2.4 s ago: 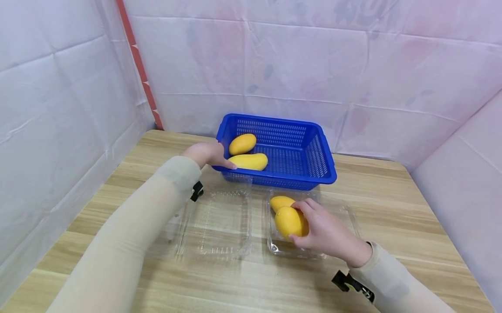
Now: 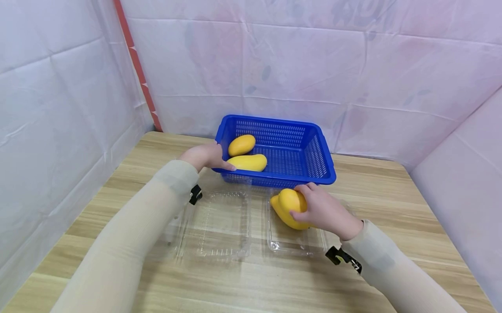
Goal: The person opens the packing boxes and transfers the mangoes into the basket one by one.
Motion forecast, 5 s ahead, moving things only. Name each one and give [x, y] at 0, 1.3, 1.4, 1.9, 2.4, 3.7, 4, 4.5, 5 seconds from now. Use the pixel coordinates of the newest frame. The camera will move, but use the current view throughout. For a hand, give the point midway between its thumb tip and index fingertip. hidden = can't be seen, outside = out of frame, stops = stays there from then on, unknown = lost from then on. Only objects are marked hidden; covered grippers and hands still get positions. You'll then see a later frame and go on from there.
orange-yellow mango: [293, 204] [294, 204] [294, 204] [294, 202] [300, 194] [308, 179] [310, 175] [311, 167] [310, 164]
right hand: [302, 204] [302, 205] [302, 206] [303, 204] [308, 196] [314, 180] [316, 176] [316, 166] [316, 162]

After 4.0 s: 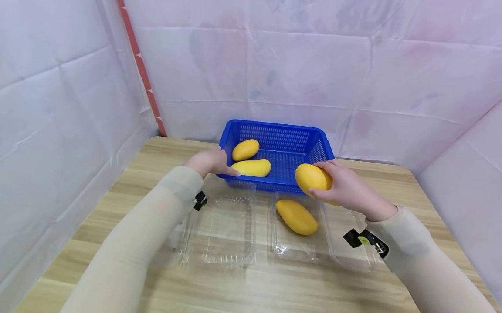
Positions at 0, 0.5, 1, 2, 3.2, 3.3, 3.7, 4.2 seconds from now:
orange-yellow mango: [315, 180] [315, 171] [314, 168] [306, 161] [304, 151] stops
right hand: [320, 180] [321, 171] [320, 167] [311, 159] [309, 149] [308, 148] stops

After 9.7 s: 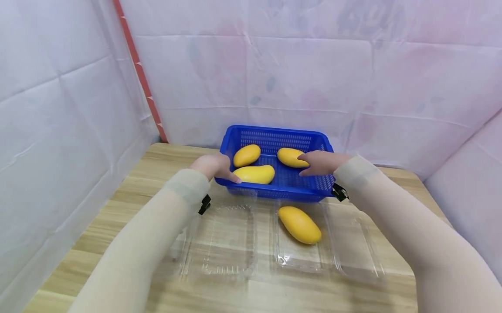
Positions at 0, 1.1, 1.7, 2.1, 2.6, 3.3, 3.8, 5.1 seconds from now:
right hand: [307, 167] [307, 184] [308, 194] [305, 199] [303, 205] [302, 209] [301, 215] [301, 223]

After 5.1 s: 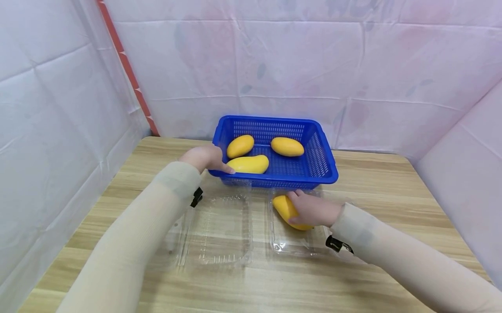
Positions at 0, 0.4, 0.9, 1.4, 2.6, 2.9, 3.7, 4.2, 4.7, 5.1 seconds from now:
orange-yellow mango: [293, 213] [293, 213] [294, 213] [295, 211] [298, 209] [297, 208] [298, 201] [300, 197] [302, 192] [302, 188]
right hand: [295, 212] [295, 212] [296, 211] [299, 208] [301, 206] [302, 206] [303, 200] [305, 195] [308, 189] [309, 185]

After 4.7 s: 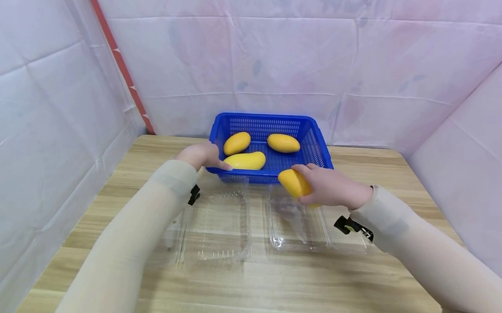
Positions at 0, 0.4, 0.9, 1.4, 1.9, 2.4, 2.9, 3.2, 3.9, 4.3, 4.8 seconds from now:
orange-yellow mango: [299, 187] [299, 183] [299, 177] [297, 171] [295, 164] [292, 158] [291, 156] stops
right hand: [305, 184] [306, 180] [306, 175] [304, 168] [303, 162] [301, 156] [298, 153] stops

